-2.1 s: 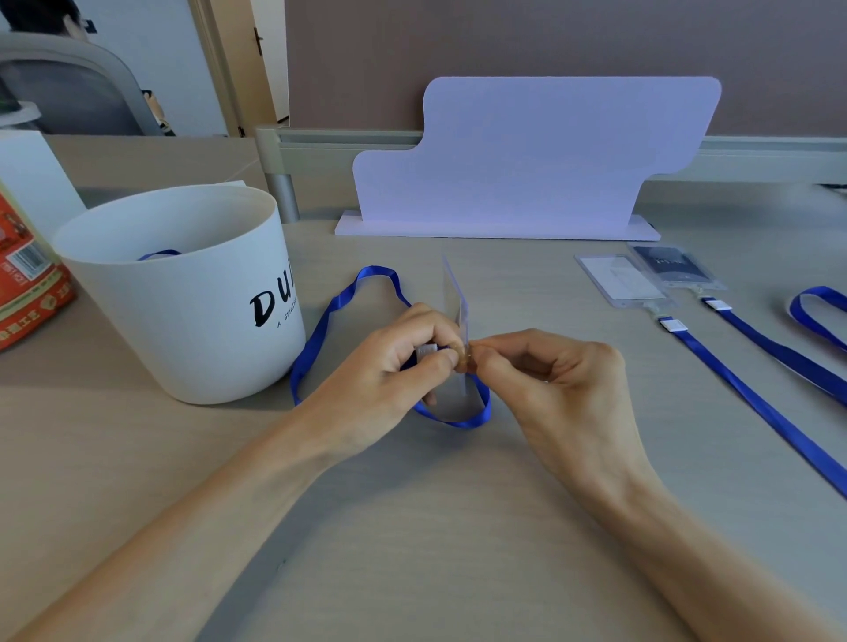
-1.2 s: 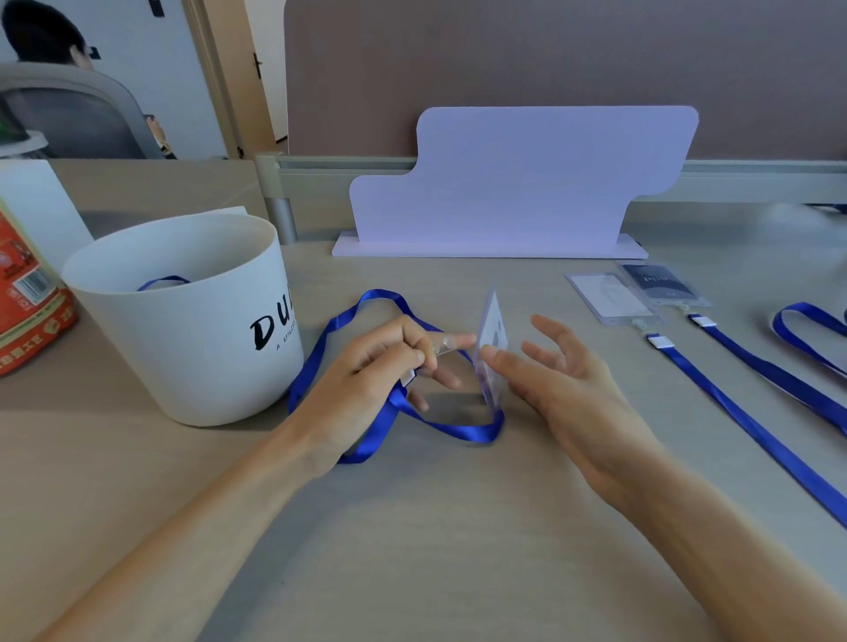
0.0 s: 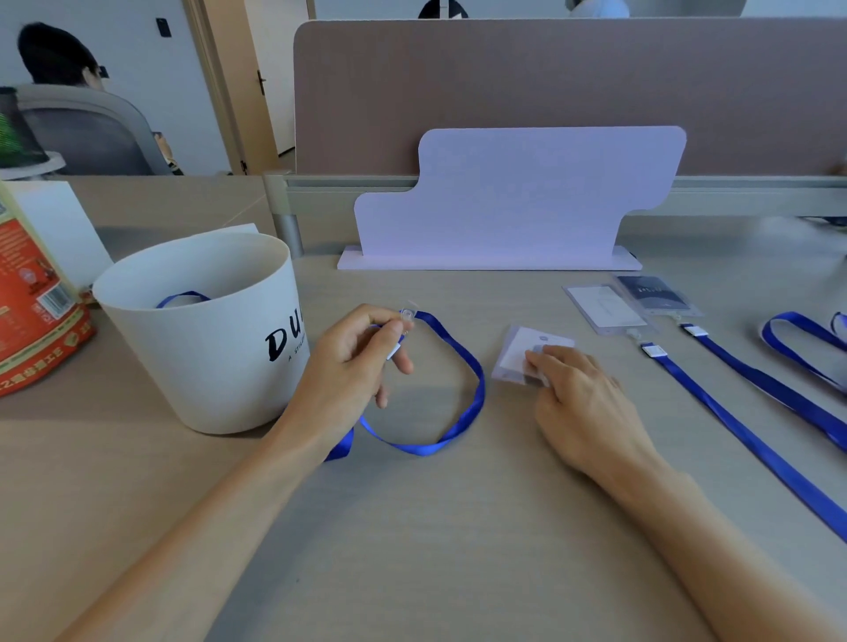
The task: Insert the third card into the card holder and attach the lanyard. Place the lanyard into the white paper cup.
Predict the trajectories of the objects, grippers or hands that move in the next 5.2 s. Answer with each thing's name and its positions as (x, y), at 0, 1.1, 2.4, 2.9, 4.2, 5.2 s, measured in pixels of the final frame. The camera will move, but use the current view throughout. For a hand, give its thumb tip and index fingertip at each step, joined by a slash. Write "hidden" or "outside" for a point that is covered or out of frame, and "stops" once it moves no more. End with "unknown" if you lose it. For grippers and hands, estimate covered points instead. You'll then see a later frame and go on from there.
blue lanyard: (457, 426) (429, 377) (411, 287) (159, 162) (202, 281) (202, 281)
clear card holder with white printed card: (532, 357) (500, 380) stops
blue lanyard with white clasp: (802, 344) (802, 344) (802, 344) (802, 344) (802, 344) outside
left hand: (393, 326)/(411, 332) (432, 360)/(426, 378) (329, 224)/(367, 169) (39, 131)/(69, 62) (380, 170)/(445, 132) (842, 405)/outside
right hand: (553, 388)/(529, 366) (538, 328)/(529, 322) (388, 327)/(408, 351) (173, 80)/(197, 106) (477, 148)/(447, 138) outside

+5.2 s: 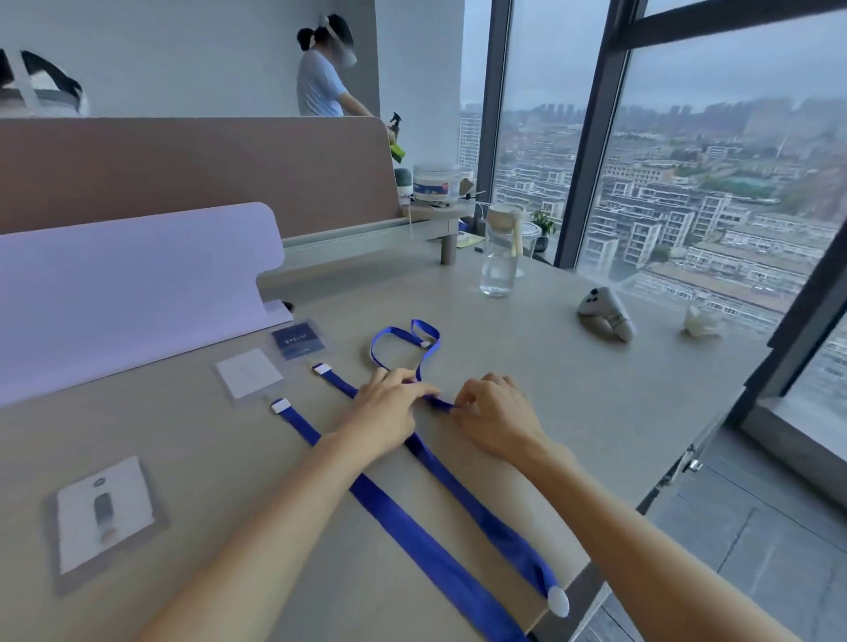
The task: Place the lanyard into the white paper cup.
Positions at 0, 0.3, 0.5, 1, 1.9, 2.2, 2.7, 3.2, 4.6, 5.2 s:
clear card holder with white printed card: (106, 514) (106, 514) (106, 514) (106, 514) (106, 514) (106, 514) (106, 514) (98, 514) (100, 509) (40, 467)
blue lanyard with white clasp: (421, 377) (449, 366) (484, 338) (383, 306) outside outside outside outside outside outside
left hand: (398, 399)/(438, 380) (409, 386)/(415, 372) (415, 374)/(417, 369) (311, 305)/(330, 298) outside outside outside outside/(18, 574) outside outside
right hand: (453, 405)/(458, 404) (495, 355)/(493, 360) (547, 315)/(534, 305) (467, 293)/(440, 299) outside outside (41, 538)/(27, 552) (72, 536)/(89, 484) (81, 502)/(100, 508) outside

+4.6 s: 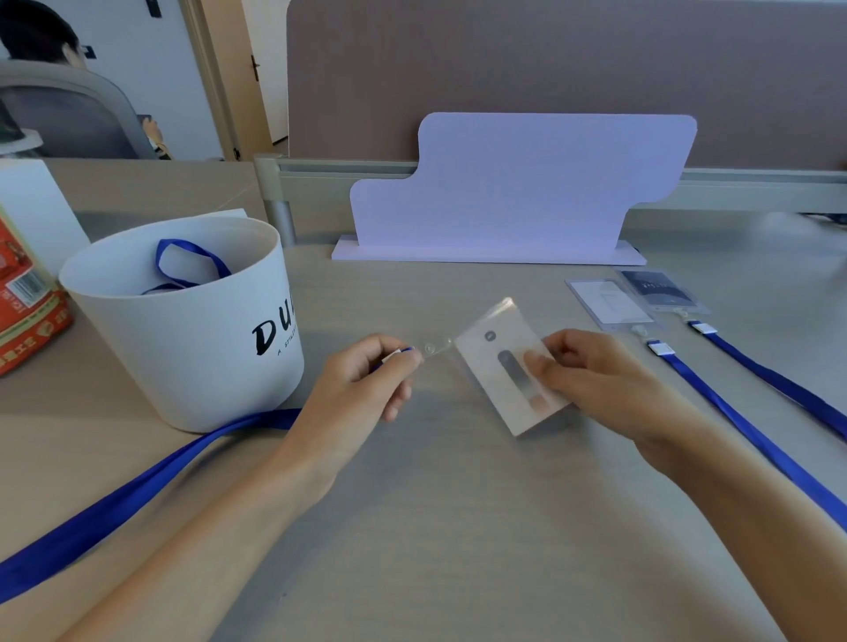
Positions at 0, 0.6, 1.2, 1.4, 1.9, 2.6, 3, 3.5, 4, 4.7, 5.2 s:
clear card holder with white printed card: (513, 368) (536, 307) (531, 307) (533, 307) (532, 311) (517, 331) (499, 378) (492, 371) (485, 360) (473, 351) (468, 353)
blue lanyard with white clasp: (185, 453) (173, 460) (174, 462) (173, 463) (168, 464) (160, 464) (158, 457) (167, 458) stops
left hand: (415, 352)/(415, 374) (429, 359)/(446, 372) (432, 365)/(454, 371) (434, 366)/(456, 372) (431, 363)/(457, 377) (452, 370)/(454, 389) (446, 388)/(439, 408) (448, 387)/(451, 400) (448, 389)/(461, 399) (444, 393)/(454, 410) (439, 395)/(443, 410)
right hand: (523, 355)/(524, 367) (519, 333)/(501, 311) (513, 335)/(493, 314) (516, 333)/(499, 308) (513, 339)/(499, 321) (509, 343)/(509, 321) (542, 341)/(565, 299) (463, 390)/(468, 389) (462, 385)/(467, 391) (462, 395)/(463, 398) (455, 393)/(451, 398)

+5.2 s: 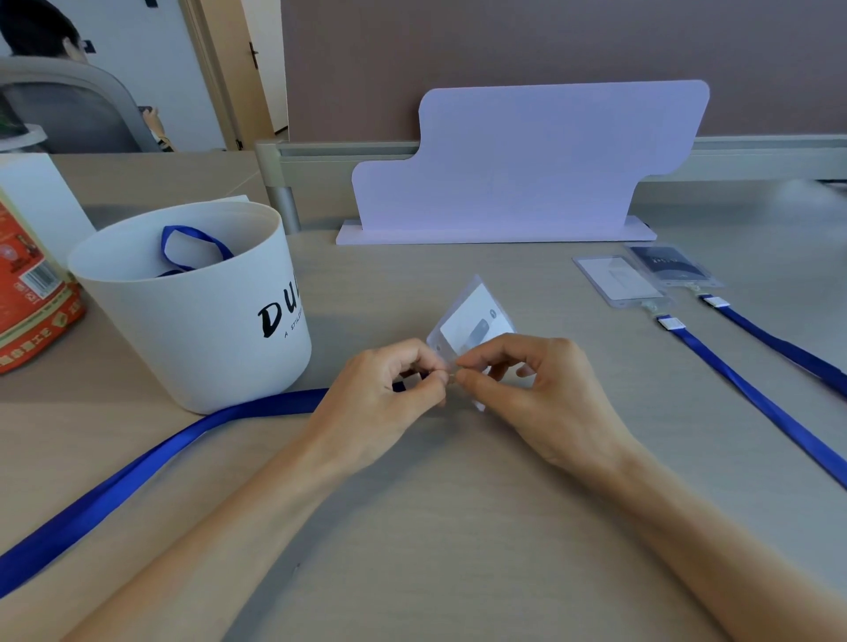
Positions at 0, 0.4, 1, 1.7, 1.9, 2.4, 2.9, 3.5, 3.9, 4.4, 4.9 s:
clear card holder with white printed card: (474, 331) (471, 332) (466, 317) (492, 275) (515, 279) (586, 241) (582, 319) (560, 281) (565, 268) (579, 252) (572, 256)
blue lanyard with white clasp: (185, 437) (185, 434) (195, 435) (192, 456) (207, 478) (461, 449) (587, 502) (604, 461) (622, 448) (631, 438) (641, 427)
left hand: (445, 373)/(450, 387) (445, 373)/(445, 389) (434, 351)/(446, 360) (449, 335)/(459, 349) (466, 343)/(470, 345) (547, 307)/(549, 311) (550, 336)/(540, 359) (572, 293)/(598, 283) (560, 285)/(606, 272) (559, 271)/(608, 242) (564, 283)/(588, 277)
right hand: (462, 370)/(457, 375) (458, 369)/(452, 373) (460, 338)/(494, 366) (482, 347)/(521, 313) (517, 351)/(545, 317) (613, 356)/(630, 321) (686, 376)/(651, 382) (684, 347)/(659, 355) (688, 336)/(654, 351) (687, 339)/(656, 344) (714, 354)/(679, 336)

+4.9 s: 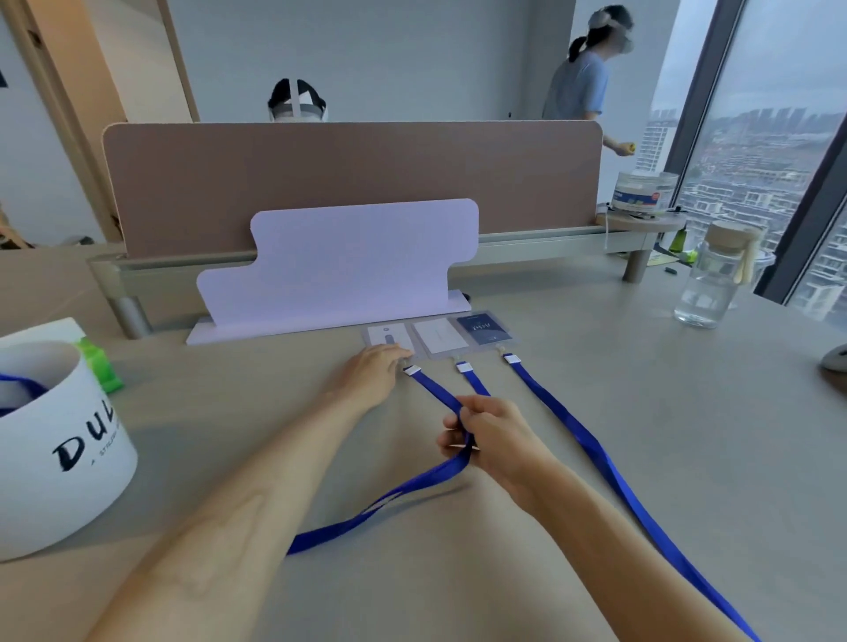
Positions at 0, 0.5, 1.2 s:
blue lanyard with white clasp: (423, 482) (528, 474) (561, 534)
left hand: (389, 360)/(411, 351) (389, 357)/(407, 340) (465, 433)/(443, 395)
right hand: (466, 415)/(448, 402) (531, 471)/(507, 435) (591, 561)/(562, 510)

